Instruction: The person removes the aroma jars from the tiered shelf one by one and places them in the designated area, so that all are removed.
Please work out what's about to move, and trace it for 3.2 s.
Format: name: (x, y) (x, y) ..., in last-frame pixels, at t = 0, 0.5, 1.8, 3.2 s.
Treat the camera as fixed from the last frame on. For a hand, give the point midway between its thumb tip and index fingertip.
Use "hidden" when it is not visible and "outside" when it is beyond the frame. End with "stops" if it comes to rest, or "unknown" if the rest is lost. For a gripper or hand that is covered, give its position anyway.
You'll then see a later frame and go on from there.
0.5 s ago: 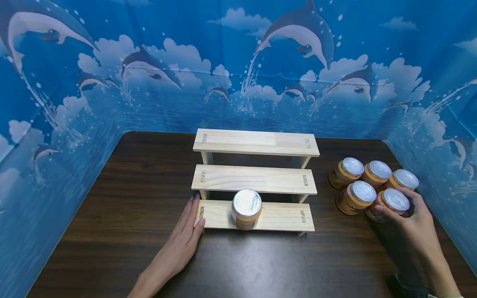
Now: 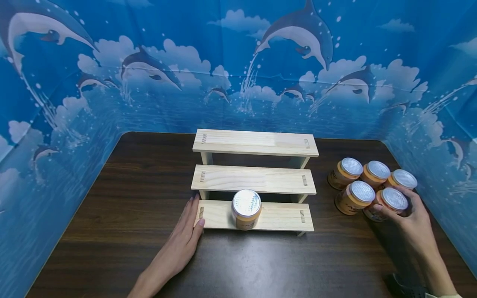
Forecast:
right hand: (384, 193) (393, 182) (283, 200) (238, 207)

